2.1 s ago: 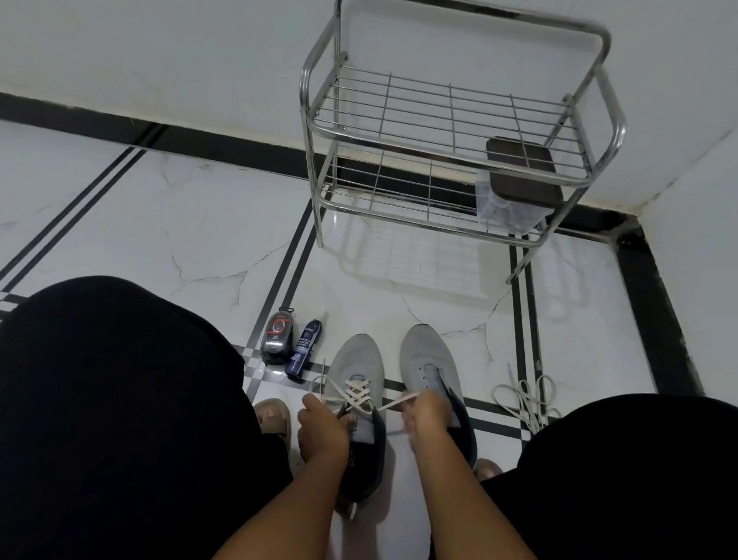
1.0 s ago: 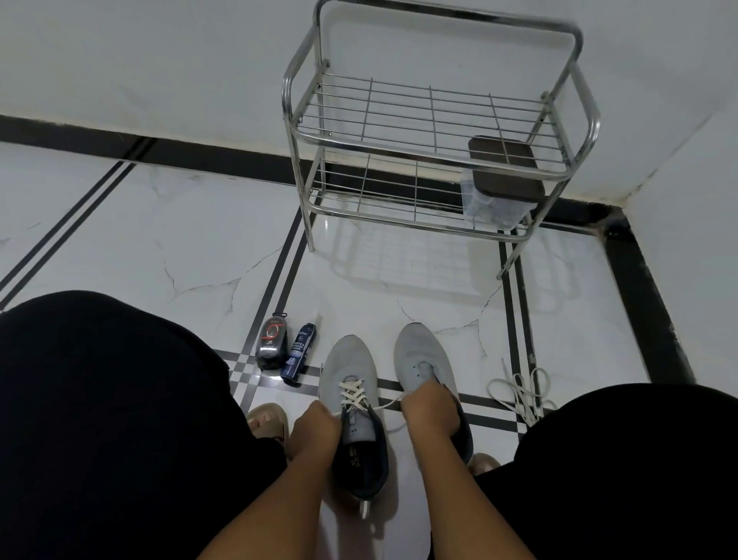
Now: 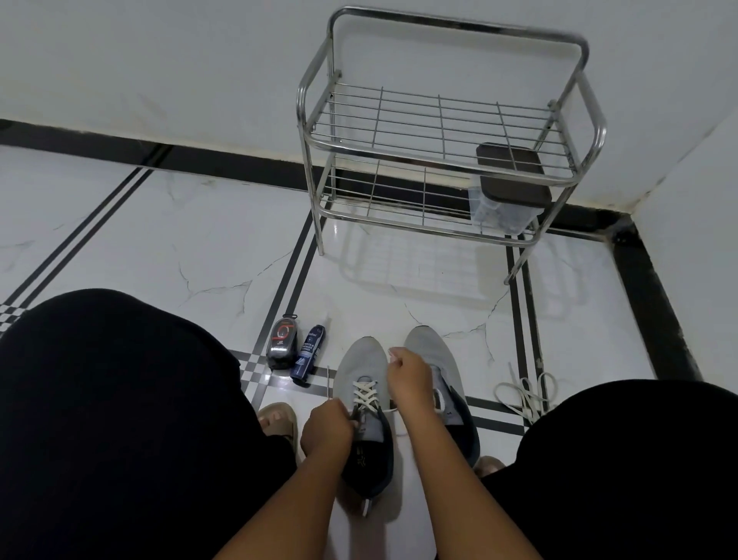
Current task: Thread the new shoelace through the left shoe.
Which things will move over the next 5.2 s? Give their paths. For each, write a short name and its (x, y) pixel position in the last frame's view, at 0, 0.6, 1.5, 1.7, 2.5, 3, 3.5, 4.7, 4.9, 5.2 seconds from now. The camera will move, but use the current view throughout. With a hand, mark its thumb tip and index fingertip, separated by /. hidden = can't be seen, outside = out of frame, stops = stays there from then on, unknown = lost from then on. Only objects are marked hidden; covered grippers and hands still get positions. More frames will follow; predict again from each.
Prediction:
left hand: (353, 421)/(346, 416) (336, 418)/(342, 417) (336, 415)/(334, 418) (328, 407)/(325, 407) unknown
right hand: (400, 360)/(391, 353) (366, 416)/(361, 416) (376, 462)/(387, 447) (388, 437)/(388, 433) (390, 416)/(392, 417) (392, 415)/(395, 415) (387, 418)/(392, 417) (403, 384)/(411, 396) (390, 393)/(378, 392) (387, 378)/(388, 384)

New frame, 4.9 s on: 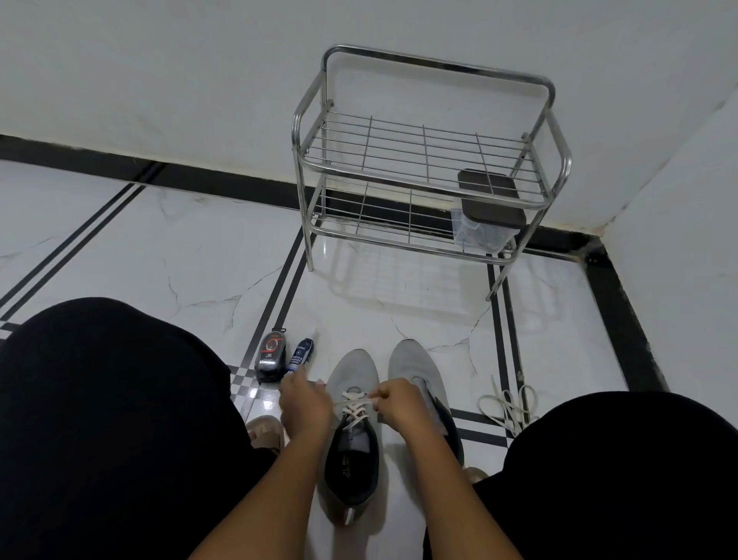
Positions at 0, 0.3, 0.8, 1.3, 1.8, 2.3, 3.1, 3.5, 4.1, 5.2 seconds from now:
left hand: (316, 382)/(305, 373) (369, 392)/(373, 399) (362, 418)/(360, 421) (360, 426)/(359, 429) (360, 423)/(362, 426) (359, 423)/(364, 425) (361, 420)/(361, 423) (362, 420)/(364, 425) (336, 432)/(316, 420) (324, 420)/(321, 418)
right hand: (377, 403)/(365, 402) (375, 389)/(375, 394) (366, 440)/(365, 443) (379, 442)/(364, 432) (379, 439)/(364, 432) (382, 441)/(368, 439) (379, 443)/(369, 439) (375, 435)/(372, 430) (412, 404)/(419, 413) (380, 425)/(377, 436)

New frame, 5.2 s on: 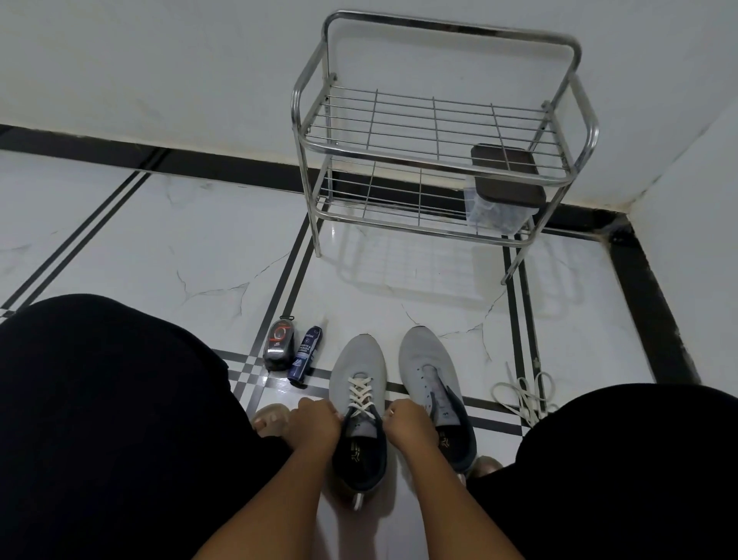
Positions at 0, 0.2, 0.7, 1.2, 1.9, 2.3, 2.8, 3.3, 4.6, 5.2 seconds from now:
left hand: (333, 410)/(330, 407) (334, 411)/(328, 412) (362, 345)/(356, 362) (371, 320)/(358, 319) (384, 318)/(381, 317) (382, 314)/(380, 322) (381, 318)/(381, 318) (378, 315)/(378, 314) (335, 340)/(372, 351) (314, 377)/(279, 357)
right hand: (390, 415)/(386, 426) (387, 414)/(389, 421) (390, 325)/(380, 324) (382, 311)/(376, 307) (387, 309)/(385, 309) (385, 306)/(384, 300) (410, 282)/(409, 277) (370, 340)/(369, 342) (374, 353)/(363, 346) (400, 383)/(406, 382)

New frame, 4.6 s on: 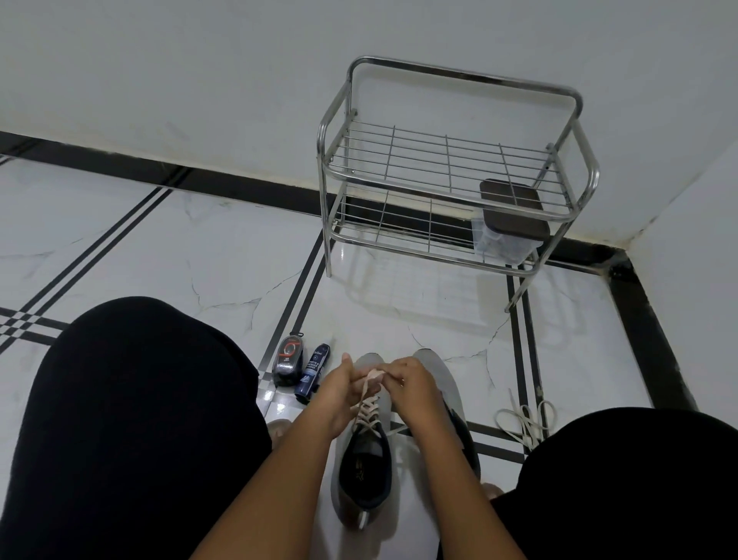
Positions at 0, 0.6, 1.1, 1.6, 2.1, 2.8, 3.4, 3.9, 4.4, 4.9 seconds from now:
left hand: (347, 357)/(382, 370) (324, 392)/(291, 371) (352, 417)/(352, 407) (338, 422)/(337, 418) (340, 425)/(338, 425) (347, 415)/(359, 420) (333, 420)/(341, 421) (367, 405)/(376, 408) (366, 413)/(375, 407) (368, 415)/(372, 412)
right hand: (385, 371)/(374, 364) (408, 403)/(412, 403) (386, 441)/(388, 444) (405, 425)/(400, 426) (386, 430)/(389, 437) (394, 408)/(384, 415) (403, 410)/(398, 411) (389, 407)/(379, 414) (379, 424)/(377, 405) (380, 417)/(378, 410)

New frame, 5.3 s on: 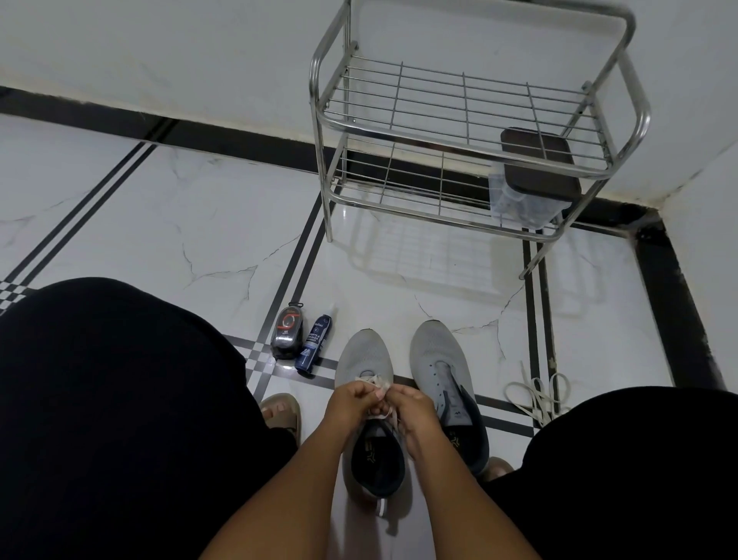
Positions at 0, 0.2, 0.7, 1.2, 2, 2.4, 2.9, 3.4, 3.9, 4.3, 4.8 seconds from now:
grey left sneaker: (371, 417) (368, 419) (368, 420) (367, 420) (369, 411) (368, 412) (370, 410) (372, 408) (368, 398) (365, 390) (368, 368)
grey right sneaker: (447, 396) (447, 396) (447, 396) (447, 396) (447, 396) (447, 396) (447, 396) (447, 396) (447, 396) (442, 402) (420, 405)
white shoelace: (377, 393) (375, 393) (370, 396) (374, 396) (369, 394) (370, 396) (371, 395) (373, 394) (370, 384) (370, 358) (370, 358)
left hand: (385, 391)/(385, 400) (384, 387)/(379, 404) (381, 401)/(363, 392) (368, 398)/(379, 393) (358, 397)/(349, 388) (349, 402)/(346, 404) unknown
right hand: (381, 393)/(378, 391) (379, 391)/(370, 392) (371, 402)/(377, 403) (386, 398)/(384, 398) (389, 412)/(392, 420) (393, 395)/(380, 398) unknown

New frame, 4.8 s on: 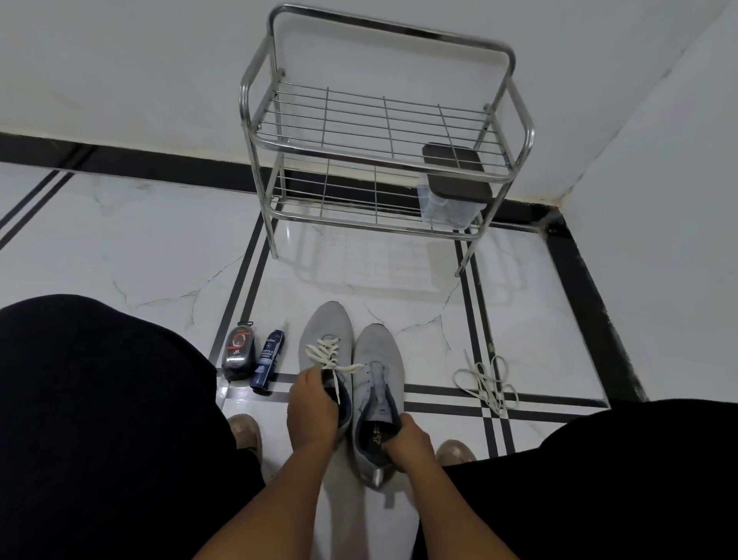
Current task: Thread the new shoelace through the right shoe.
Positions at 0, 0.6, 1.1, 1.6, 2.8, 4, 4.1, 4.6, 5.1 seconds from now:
grey right sneaker: (378, 403) (377, 400) (379, 399) (379, 395) (390, 417) (397, 423) (398, 422) (398, 422) (405, 418)
white shoelace: (485, 384) (485, 384) (485, 384) (482, 381) (485, 379) (474, 395) (474, 395) (475, 394) (471, 399)
left hand: (316, 391)/(323, 373) (391, 401)/(396, 407) (396, 393)/(398, 383) (378, 383)/(385, 367) (389, 379)/(386, 366) (398, 388)/(398, 390) (399, 388)/(399, 389) (397, 382)/(399, 386) (383, 370)/(389, 373)
right hand: (388, 443)/(392, 427) (471, 297)/(469, 292) (481, 242)/(476, 245) (489, 377)/(485, 383) (452, 370)/(440, 358) (406, 391)/(404, 394) (406, 390)/(405, 394) (406, 384)/(399, 388) (420, 403)/(427, 405)

